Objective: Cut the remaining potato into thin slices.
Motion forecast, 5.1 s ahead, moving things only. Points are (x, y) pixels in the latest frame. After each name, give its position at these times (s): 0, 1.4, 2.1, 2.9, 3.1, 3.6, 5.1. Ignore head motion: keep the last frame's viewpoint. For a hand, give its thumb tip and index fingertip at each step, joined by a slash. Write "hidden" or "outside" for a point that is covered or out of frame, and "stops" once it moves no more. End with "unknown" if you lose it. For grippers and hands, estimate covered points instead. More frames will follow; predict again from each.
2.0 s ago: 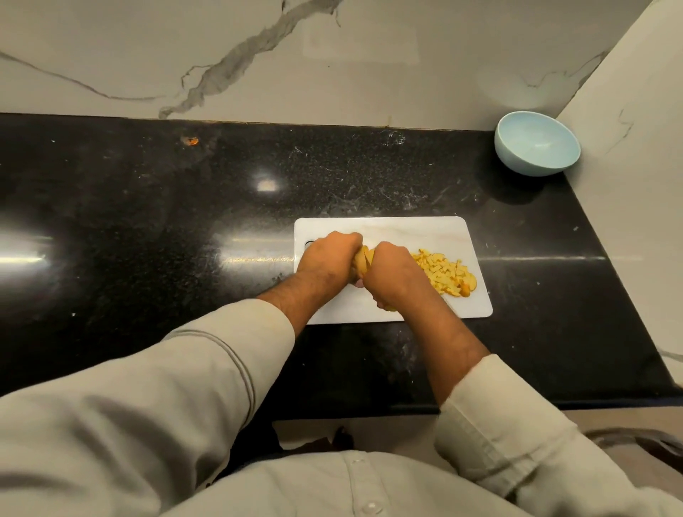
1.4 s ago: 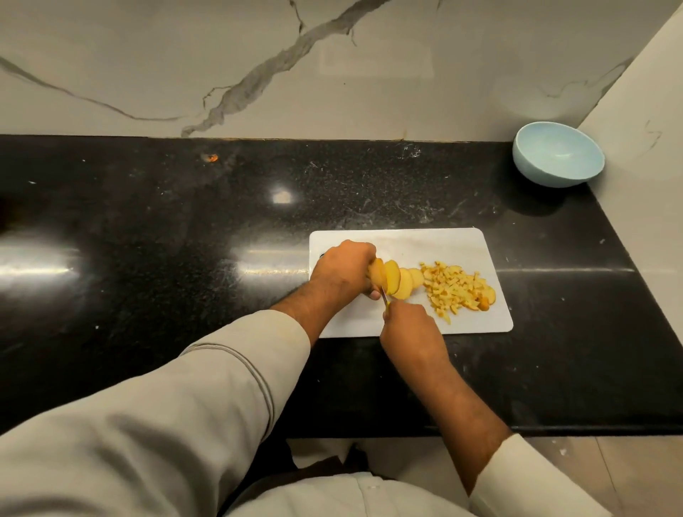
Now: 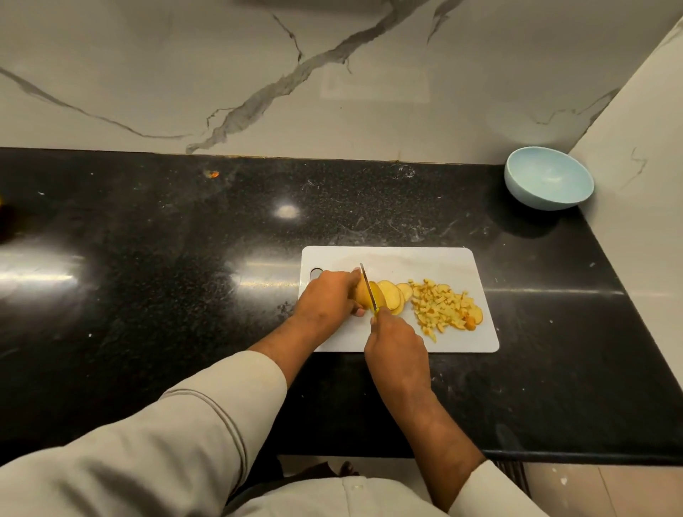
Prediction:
small knife with yellow-green handle: (369, 291) (360, 302) (369, 313) (366, 296) (363, 294) (364, 291) (369, 333)
left hand: (361, 308)/(361, 275) (350, 303)/(354, 290) (360, 309)/(354, 282) (358, 306)/(358, 276) (359, 304)/(362, 277) (353, 284)/(359, 269) (351, 296)/(353, 275)
right hand: (379, 317)/(375, 314) (371, 314)/(366, 319) (374, 329)/(371, 332) (375, 321)/(373, 324) (373, 320)/(368, 317) (371, 314)/(368, 318) (378, 363)/(378, 364)

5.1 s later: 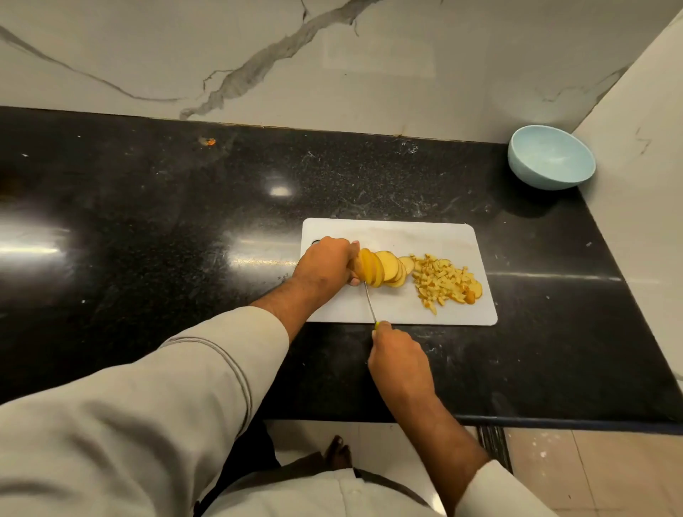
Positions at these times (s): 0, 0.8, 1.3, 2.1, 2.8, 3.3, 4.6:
small knife with yellow-green handle: (370, 305) (362, 268) (363, 261) (360, 269) (371, 277) (361, 266) hidden
left hand: (353, 268)/(355, 246) (356, 279)/(349, 267) (349, 267)/(354, 261) (351, 268)/(354, 259) (355, 275)/(353, 255) (355, 269)/(350, 264) (342, 266)/(345, 268)
right hand: (379, 333)/(378, 334) (372, 293)/(370, 285) (372, 288)/(366, 285) (365, 291)/(360, 297) (378, 303)/(379, 299) (369, 290)/(367, 287) (361, 283)/(357, 290)

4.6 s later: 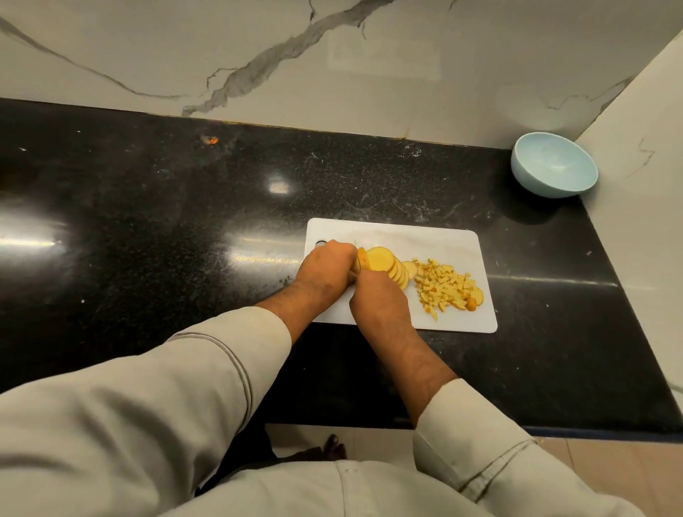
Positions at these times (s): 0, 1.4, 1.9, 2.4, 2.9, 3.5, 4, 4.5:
small knife with yellow-green handle: hidden (370, 259) (373, 275) (365, 276) (355, 272) (353, 272) (351, 270) (360, 299)
potato: (355, 263) (347, 259) (343, 268) (340, 263) (342, 267) (342, 268) (342, 269) (343, 262)
thick potato slice: (363, 259) (370, 245) stops
left hand: (344, 271)/(347, 274) (349, 276)/(349, 248) (322, 265)/(354, 257) (357, 288)/(346, 249) (350, 288)/(341, 256) stops
right hand: (363, 289)/(359, 296) (379, 286)/(375, 290) (383, 298)/(381, 302) (370, 297)/(372, 295) (362, 300)/(369, 273) (358, 302)/(365, 277) (358, 297)/(358, 281) (371, 332)/(372, 312)

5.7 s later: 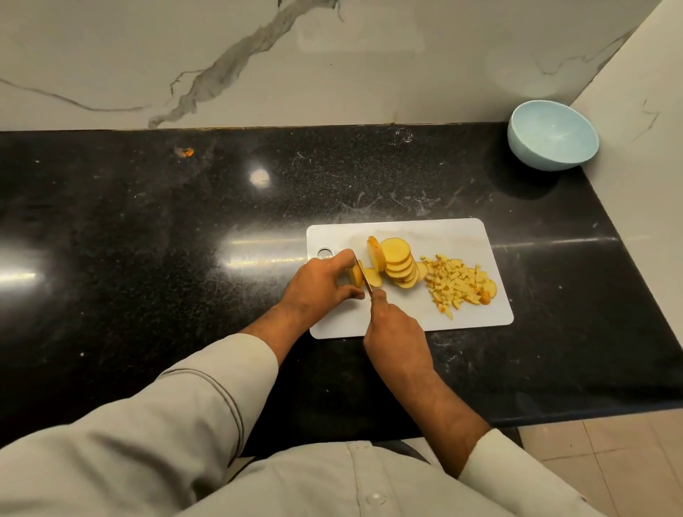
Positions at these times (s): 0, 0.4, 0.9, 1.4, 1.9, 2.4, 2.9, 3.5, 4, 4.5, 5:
small knife with yellow-green handle: (364, 277) (366, 286) (366, 293) (377, 289) (379, 289) (370, 285) (365, 280) (363, 282) (364, 273) stops
potato: (354, 274) (355, 273) (355, 270) (356, 286) (358, 288) (350, 274) (346, 279) (345, 280) (351, 275) (355, 268) (355, 269)
left hand: (364, 292)/(350, 272) (364, 292)/(347, 272) (365, 287)/(345, 269) (346, 286)/(347, 263) (373, 309)/(356, 268) (365, 290)/(358, 258) (361, 292)/(344, 268) (364, 303)/(344, 260) (367, 294)/(351, 257) (368, 286)/(358, 252) (365, 284)/(351, 253)
right hand: (375, 312)/(375, 281) (378, 313)/(375, 286) (380, 322)/(376, 292) (389, 320)/(388, 296) (392, 319)/(391, 294) (379, 317)/(382, 291) (377, 315)/(379, 288) (374, 311)/(374, 285) (375, 306)/(376, 278) (374, 307)/(376, 277) (376, 304)/(379, 282)

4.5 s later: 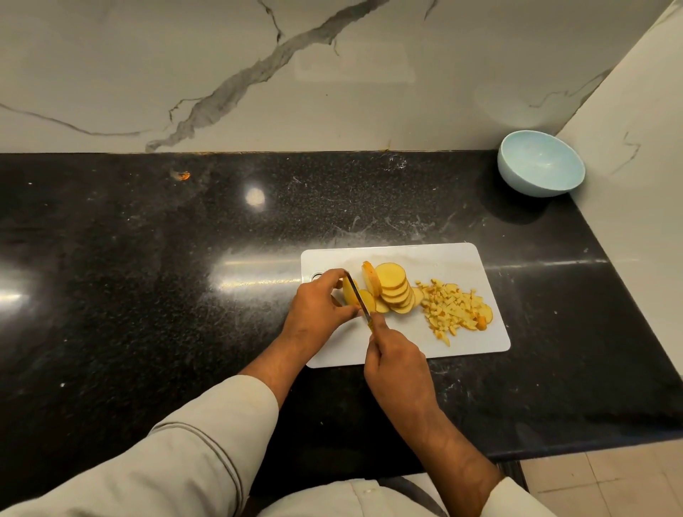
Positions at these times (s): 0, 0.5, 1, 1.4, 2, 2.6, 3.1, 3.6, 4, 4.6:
small knife with yellow-green handle: (357, 296) (361, 298) (361, 298) (358, 298) (352, 291) (352, 294) (357, 300) (359, 310) (354, 305) (362, 335)
left hand: (363, 312)/(354, 278) (360, 310)/(346, 278) (359, 309)/(346, 280) (357, 311)/(345, 287) (357, 310)/(342, 287) (355, 310)/(341, 288) (358, 307)/(339, 286) (351, 305)/(371, 268) (349, 301)/(354, 268) (348, 313)/(350, 282)
right hand: (369, 334)/(371, 303) (372, 331)/(374, 308) (368, 328)/(369, 327) (366, 332)/(367, 321) (363, 314)/(361, 307) (363, 318)/(360, 321) (364, 318)/(363, 321) (371, 335)/(367, 331) (364, 326)/(360, 316) (376, 365)/(374, 336)

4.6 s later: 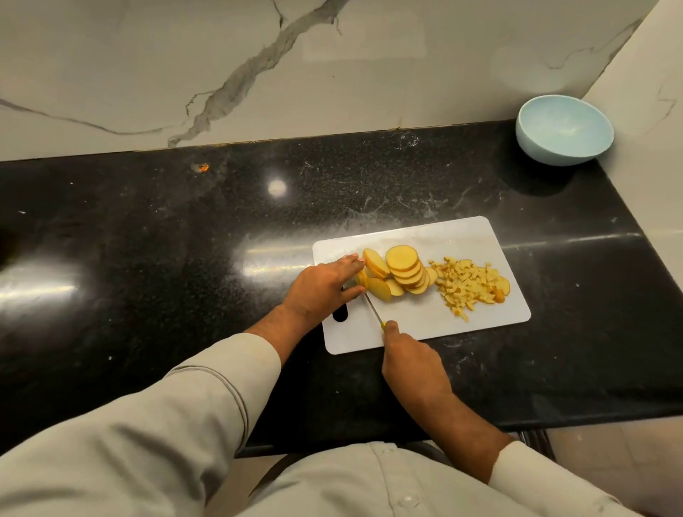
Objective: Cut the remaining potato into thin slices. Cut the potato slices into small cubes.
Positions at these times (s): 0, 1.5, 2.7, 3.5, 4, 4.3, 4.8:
small knife with yellow-green handle: (375, 311) (394, 303) (394, 308) (390, 311) (399, 328) (387, 305) (385, 318)
potato: (361, 278) (371, 306) (383, 305) stops
left hand: (361, 291)/(361, 260) (374, 315)/(363, 276) (387, 316)/(381, 290) (387, 308)/(380, 296) (388, 318)/(377, 283) (380, 311)/(376, 290) (379, 307)/(371, 301)
right hand: (389, 339)/(387, 312) (407, 321)/(406, 316) (404, 344)/(406, 310) (400, 360)/(398, 314) (412, 377)/(413, 333) (395, 346)/(397, 305) (392, 367)/(395, 321)

